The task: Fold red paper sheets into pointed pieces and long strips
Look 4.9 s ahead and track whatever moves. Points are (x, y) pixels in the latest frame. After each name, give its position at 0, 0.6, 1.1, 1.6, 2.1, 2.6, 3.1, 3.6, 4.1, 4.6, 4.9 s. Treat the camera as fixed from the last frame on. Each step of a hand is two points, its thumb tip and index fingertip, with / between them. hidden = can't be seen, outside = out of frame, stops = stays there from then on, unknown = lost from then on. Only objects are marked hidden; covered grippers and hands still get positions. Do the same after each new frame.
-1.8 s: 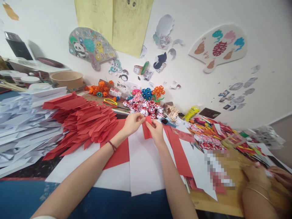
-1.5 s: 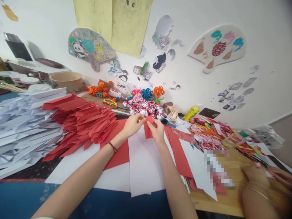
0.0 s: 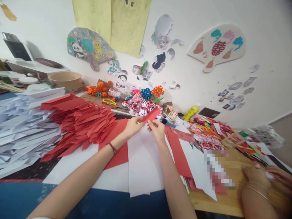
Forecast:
small folded red paper: (151, 116) (151, 115) (149, 114) (149, 112) (152, 113) (153, 114) (152, 113) (154, 113) (152, 115) (150, 118) (147, 122)
left hand: (146, 123)/(143, 124) (148, 124)/(144, 124) (143, 125)/(145, 126) (145, 120)/(144, 114) (144, 119)/(144, 122) (145, 120)/(145, 123) (145, 119)/(146, 122) (147, 120)/(146, 125) (145, 122)/(145, 126) (145, 122)/(144, 126) (144, 121)/(143, 122)

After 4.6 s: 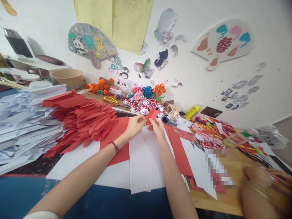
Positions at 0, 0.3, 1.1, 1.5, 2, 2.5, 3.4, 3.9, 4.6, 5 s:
small folded red paper: (151, 116) (148, 121) (145, 124) (146, 122) (146, 123) stops
left hand: (146, 121)/(145, 124) (145, 119)/(144, 121) (143, 119)/(144, 118) (145, 114)/(144, 116) stops

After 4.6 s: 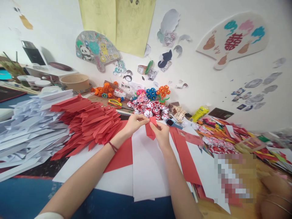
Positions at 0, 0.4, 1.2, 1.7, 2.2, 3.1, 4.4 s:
small folded red paper: (151, 128) (151, 129) (152, 128) (152, 128) (152, 126) (156, 117) (156, 116)

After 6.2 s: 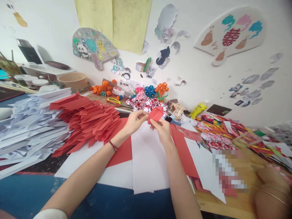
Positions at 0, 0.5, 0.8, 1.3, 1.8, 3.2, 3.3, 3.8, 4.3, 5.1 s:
small folded red paper: (156, 114) (157, 114) (158, 114) (159, 114) (154, 119) (148, 136) (148, 136) (148, 137) stops
left hand: (149, 116)/(147, 119) (151, 118)/(148, 123) (151, 119)/(148, 124) (151, 119)/(149, 122) (147, 119)/(146, 121) (142, 134)/(143, 131) (143, 133)/(143, 131) (142, 133)/(144, 133) (144, 134)/(146, 135) (145, 138)/(142, 139)
right hand: (152, 120)/(151, 121) (153, 119)/(152, 120) (153, 119)/(152, 121) (154, 118)/(153, 120) (157, 117)/(155, 116) (153, 134)/(153, 132) (153, 134)/(153, 133) (154, 135)/(152, 135) (155, 135)/(150, 136) (154, 138)/(151, 140)

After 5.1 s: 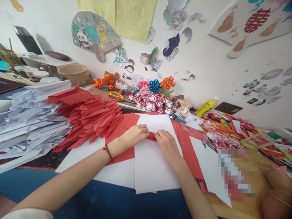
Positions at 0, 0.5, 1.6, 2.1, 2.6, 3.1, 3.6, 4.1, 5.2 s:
left hand: (148, 136)/(145, 137) (148, 136)/(145, 137) (144, 136)/(147, 136) (145, 135)/(151, 134) (144, 135)/(144, 135) (145, 133)/(143, 136) (144, 132)/(144, 135) (143, 132)/(143, 134) (143, 132)/(145, 130)

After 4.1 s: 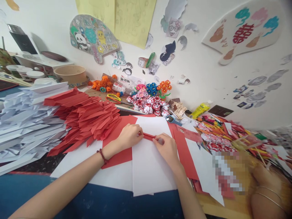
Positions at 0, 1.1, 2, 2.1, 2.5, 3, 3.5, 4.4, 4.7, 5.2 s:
left hand: (141, 134)/(141, 137) (140, 134)/(143, 132) (141, 130)/(143, 132) (144, 131)/(145, 130) (145, 134)/(144, 134) (148, 136)/(145, 137) (144, 137)/(143, 138) (149, 139)/(146, 140) (149, 139)/(146, 139) (128, 117)/(128, 117)
right hand: (156, 139)/(155, 141) (156, 138)/(156, 141) (156, 139)/(156, 136) (156, 139)/(155, 136) (155, 139)/(153, 136) (153, 138)/(152, 139) (157, 140)/(151, 139) (155, 139)/(152, 141) (156, 139)/(152, 141) (169, 137)/(165, 137)

